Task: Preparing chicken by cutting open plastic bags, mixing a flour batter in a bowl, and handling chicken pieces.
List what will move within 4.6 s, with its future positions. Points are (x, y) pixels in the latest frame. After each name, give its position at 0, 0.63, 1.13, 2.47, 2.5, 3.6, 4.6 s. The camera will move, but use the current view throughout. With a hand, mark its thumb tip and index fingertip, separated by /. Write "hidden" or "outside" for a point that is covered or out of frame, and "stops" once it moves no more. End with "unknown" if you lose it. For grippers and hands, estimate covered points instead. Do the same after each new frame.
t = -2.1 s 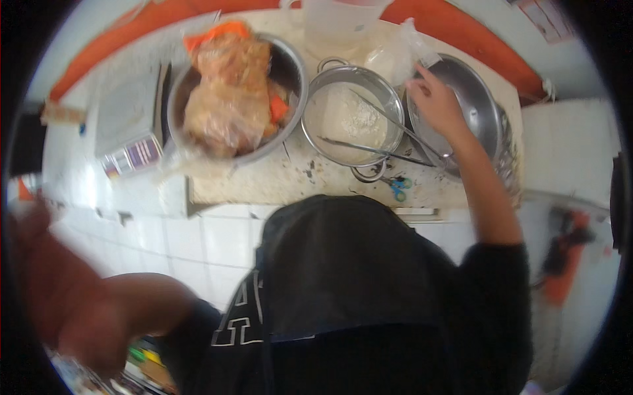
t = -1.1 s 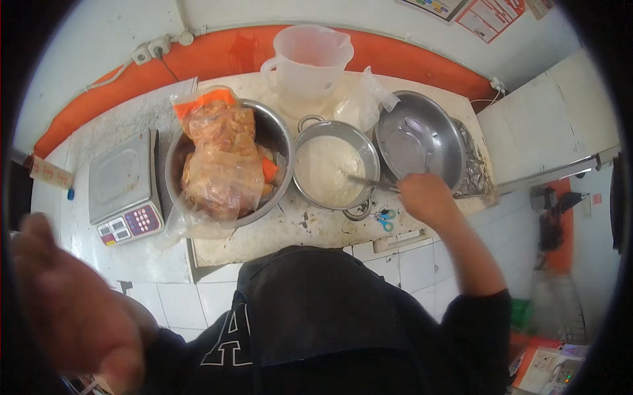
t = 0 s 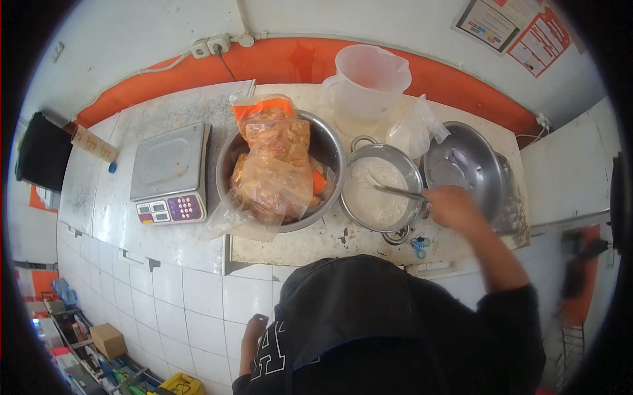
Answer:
metal tongs: (405, 194) (412, 216) (403, 219) (405, 184) (411, 189) (415, 210) (400, 212)
right hand: (433, 210)/(429, 201) (438, 221)/(432, 212) (431, 220)/(426, 217) (426, 199)/(420, 192) (432, 204)/(426, 197) (435, 209)/(427, 201) (426, 216)/(419, 211)

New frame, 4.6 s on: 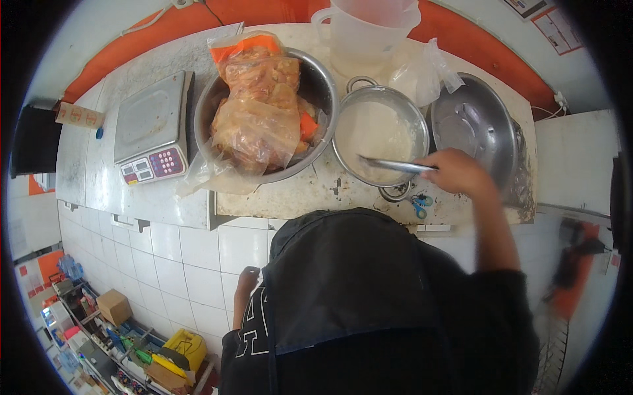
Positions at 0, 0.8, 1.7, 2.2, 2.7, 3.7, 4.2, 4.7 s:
metal tongs: (401, 166) (424, 142) (396, 132) (394, 158) (407, 178) (386, 169) (408, 143) (418, 153)
right hand: (429, 174)/(422, 167) (450, 157)/(441, 144) (419, 147)/(414, 140) (419, 168)/(416, 159) (427, 190)/(427, 184) (406, 193)/(398, 191) (428, 174)/(429, 160) (448, 174)/(446, 171)

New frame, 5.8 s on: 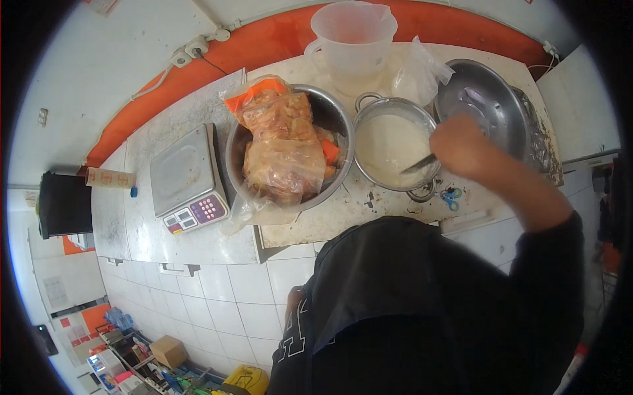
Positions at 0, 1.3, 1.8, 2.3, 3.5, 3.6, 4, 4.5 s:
metal tongs: (425, 162) (426, 152) (422, 178) stops
blue-handled scissors: (449, 197) (449, 197) (449, 197) (448, 197) (446, 228) (434, 239) (405, 249) (363, 148)
clear and orange bag of chicken: (277, 121) (277, 121) (277, 121) (277, 121) (279, 121) (273, 121) (286, 108) (273, 110)
right hand: (448, 149)/(448, 149) (457, 168)/(452, 152) (462, 158)/(470, 139) (450, 210)/(449, 198) (445, 235)/(450, 230) (436, 248)/(439, 244) (407, 258)/(408, 248) (375, 165)/(394, 140)

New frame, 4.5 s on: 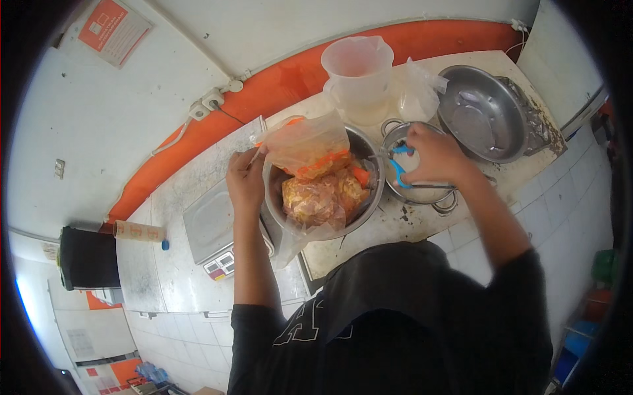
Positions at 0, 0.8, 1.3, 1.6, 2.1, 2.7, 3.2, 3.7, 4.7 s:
blue-handled scissors: (394, 163) (369, 142) (363, 149) (367, 149) (371, 147) (362, 150) (361, 145) (380, 144) (371, 149)
clear and orange bag of chicken: (305, 146) (316, 134) (310, 137) (313, 137) (311, 139) (308, 137) (308, 137) (307, 144) (303, 144)
left hand: (264, 150)/(262, 151) (339, 143)/(344, 141) (327, 153)/(335, 146) (329, 157)/(338, 148) (327, 156)/(331, 148) (331, 157)/(337, 147) (330, 161)/(338, 151) (314, 164)/(317, 155) (324, 164)/(323, 157)
right hand: (406, 176)/(416, 152) (393, 150)/(394, 131) (387, 157)/(389, 137) (393, 159)/(394, 137) (396, 156)/(399, 136) (390, 158)/(391, 141) (388, 159)/(390, 140) (406, 152)/(407, 139) (401, 156)/(405, 143)

